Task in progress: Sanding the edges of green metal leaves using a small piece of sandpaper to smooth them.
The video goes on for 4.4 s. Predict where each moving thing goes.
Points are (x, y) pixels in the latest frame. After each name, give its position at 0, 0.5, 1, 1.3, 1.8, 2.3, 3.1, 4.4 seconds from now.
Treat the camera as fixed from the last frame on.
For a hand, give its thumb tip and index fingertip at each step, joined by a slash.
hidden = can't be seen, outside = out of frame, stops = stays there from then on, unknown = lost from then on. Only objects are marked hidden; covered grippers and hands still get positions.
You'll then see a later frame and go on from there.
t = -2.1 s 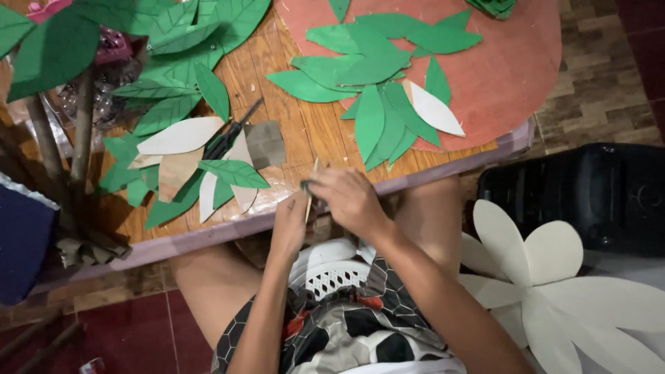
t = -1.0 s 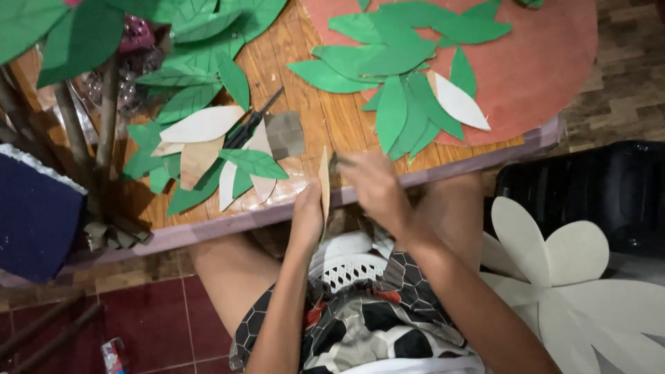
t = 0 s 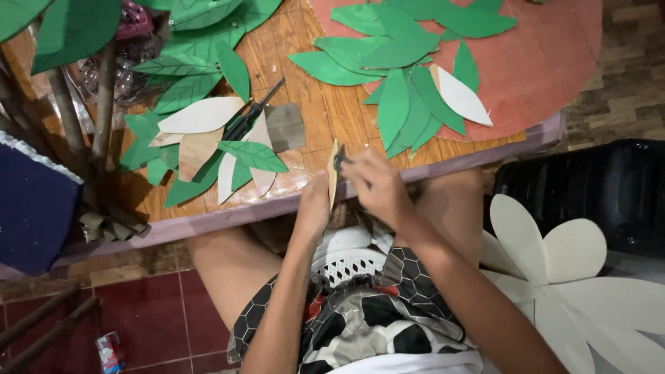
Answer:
green metal leaf with tan back: (332, 177) (333, 173) (340, 175) (337, 176) (347, 179) (341, 182) (334, 173) (333, 191)
small dark sandpaper scrap: (340, 159) (332, 193) (348, 153) (338, 184) (361, 143) (346, 182) (331, 189) (327, 213)
left hand: (322, 170)/(335, 187) (322, 173)/(335, 185) (329, 169)/(347, 192) (329, 171)/(343, 197) (338, 173)/(354, 199) (331, 178)/(347, 198) (323, 173)/(338, 184) (328, 181)/(334, 200)
right hand: (345, 170)/(340, 169) (338, 199)/(333, 201) (354, 166)/(355, 162) (343, 184)/(345, 187) (362, 154)/(360, 158) (350, 189)/(343, 191) (342, 193)/(333, 192) (327, 225)/(329, 216)

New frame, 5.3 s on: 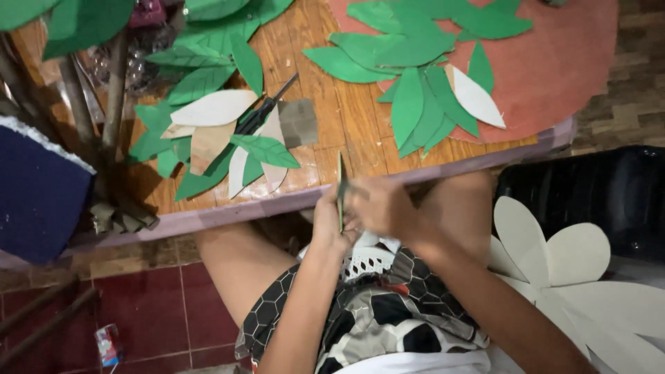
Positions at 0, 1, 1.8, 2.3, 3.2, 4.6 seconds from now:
green metal leaf with tan back: (341, 192) (341, 191) (344, 191) (343, 192) (348, 185) (353, 182)
small dark sandpaper scrap: (345, 192) (346, 188) (353, 182) (354, 174) (375, 173) (367, 179)
left hand: (340, 179)/(340, 202) (336, 181)/(340, 200) (336, 181)/(348, 195) (336, 181)/(346, 197) (338, 175)/(347, 193) (340, 175)/(353, 183)
right hand: (345, 198)/(353, 199) (350, 194)/(348, 197) (354, 192)/(358, 195) (356, 182)/(368, 189) (392, 163)/(384, 169) (371, 184)/(363, 178)

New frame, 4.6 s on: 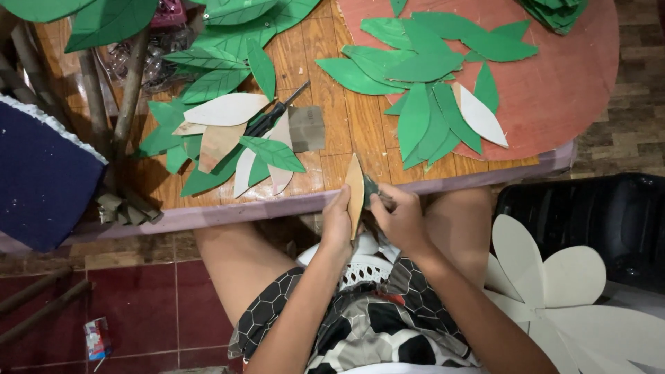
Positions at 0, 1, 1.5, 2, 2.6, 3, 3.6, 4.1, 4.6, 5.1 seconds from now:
green metal leaf with tan back: (355, 193) (360, 194) (355, 183) (332, 171) (338, 176) (342, 175) (359, 190) (364, 193) (373, 195) (377, 204)
small dark sandpaper scrap: (371, 191) (378, 187) (377, 189) (353, 209) (382, 180) (370, 186) hidden hidden hidden hidden
left hand: (343, 186)/(355, 194) (348, 183)/(355, 192) (346, 179)/(352, 198) (321, 173)/(331, 185) (326, 170)/(335, 190) (329, 170)/(339, 189) (347, 182)/(356, 185) (351, 187)/(358, 186) (362, 188)/(369, 188) (369, 192)/(379, 203)
right hand: (374, 197)/(367, 190) (378, 191)/(389, 193) (377, 189)/(383, 194) (353, 211)/(355, 211) (381, 183)/(384, 184) (370, 191)/(376, 189) (377, 207)/(364, 202) (414, 212)/(392, 212) (394, 232)/(376, 232) (405, 208)/(390, 198)

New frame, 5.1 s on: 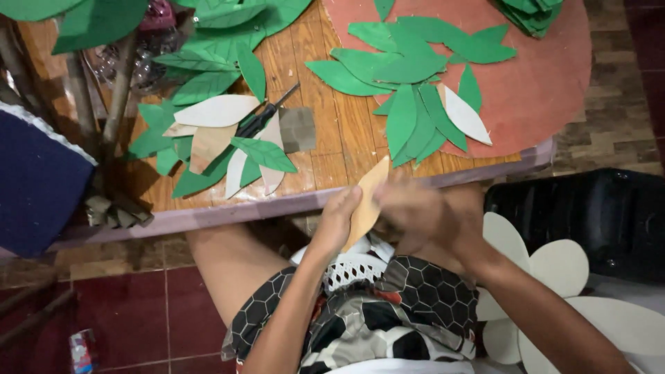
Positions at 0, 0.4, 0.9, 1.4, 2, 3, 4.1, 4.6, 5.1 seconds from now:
green metal leaf with tan back: (368, 201) (363, 203) (252, 120) stops
small dark sandpaper scrap: hidden (396, 165) (372, 151) stops
left hand: (359, 188)/(369, 199) (349, 195)/(358, 198) (280, 166)/(238, 129) (402, 196)/(394, 150) (326, 230)/(330, 225) (368, 274)/(367, 274) (270, 292)/(272, 275) (212, 323)/(203, 295) (156, 291)/(155, 299)
right hand: (395, 203)/(380, 194) (412, 189)/(395, 170) (379, 176)/(377, 136) (403, 249)/(397, 240) (376, 266)/(376, 254) (377, 283)/(381, 277) (379, 244)/(390, 249) (468, 266)/(486, 225) (483, 224)/(488, 225)

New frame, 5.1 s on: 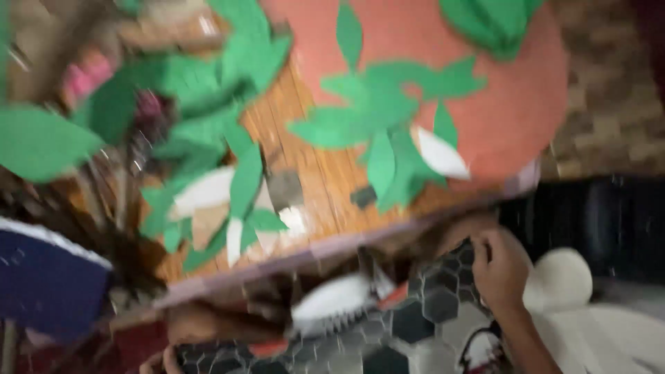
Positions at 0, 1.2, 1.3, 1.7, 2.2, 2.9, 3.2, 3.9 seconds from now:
small dark sandpaper scrap: (364, 196) (364, 196) (364, 196) (356, 187) (346, 176) (336, 182) (284, 134) hidden
plain green metal leaf: (380, 164) (373, 151) (379, 147) (312, 194) (306, 223) (306, 204) (283, 178) (291, 165)
left hand: (168, 349)/(169, 357) (338, 268)/(337, 253) (330, 263)/(331, 252) (315, 202)/(318, 194) (303, 214)/(316, 237) (307, 208)/(320, 216) (293, 195)/(296, 200) (301, 193)/(290, 191)
right hand: (476, 243)/(481, 243) (384, 155)/(386, 156) (391, 152)/(392, 149) (331, 189)/(334, 183) (356, 170)/(349, 166) (347, 174)/(350, 178) (304, 139)/(302, 125) outside

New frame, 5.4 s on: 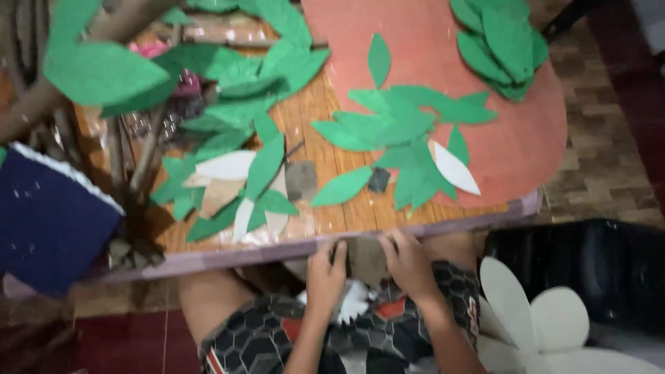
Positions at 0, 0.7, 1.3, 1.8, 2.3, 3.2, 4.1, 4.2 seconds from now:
small dark sandpaper scrap: (378, 180) (378, 180) (378, 180) (378, 180) (378, 180) (379, 175) (486, 141) (499, 139)
black sandpaper sheet with brown back: (365, 257) (353, 261) (361, 257) (358, 247) (387, 238) (376, 205) (500, 145) (497, 165)
torn half of sandpaper: hidden hidden hidden hidden (316, 239) (293, 184) (416, 144) (414, 158)
worn grey sandpaper square: (301, 181) (301, 181) (301, 181) (301, 181) (301, 181) (299, 174) (453, 136) (461, 123)
left hand: (343, 247)/(342, 241) (345, 246)/(346, 246) (339, 237)/(341, 238) (342, 234)/(342, 236) (317, 227)/(317, 229) (302, 186)/(298, 183) (414, 121)/(409, 127) (408, 138)/(407, 140)
right hand: (385, 243)/(383, 242) (353, 242)/(352, 256) (359, 233)/(369, 234) (359, 235)/(357, 241) (387, 219)/(386, 225) (378, 199)/(374, 188) (503, 150)/(511, 142) (501, 170)/(508, 161)

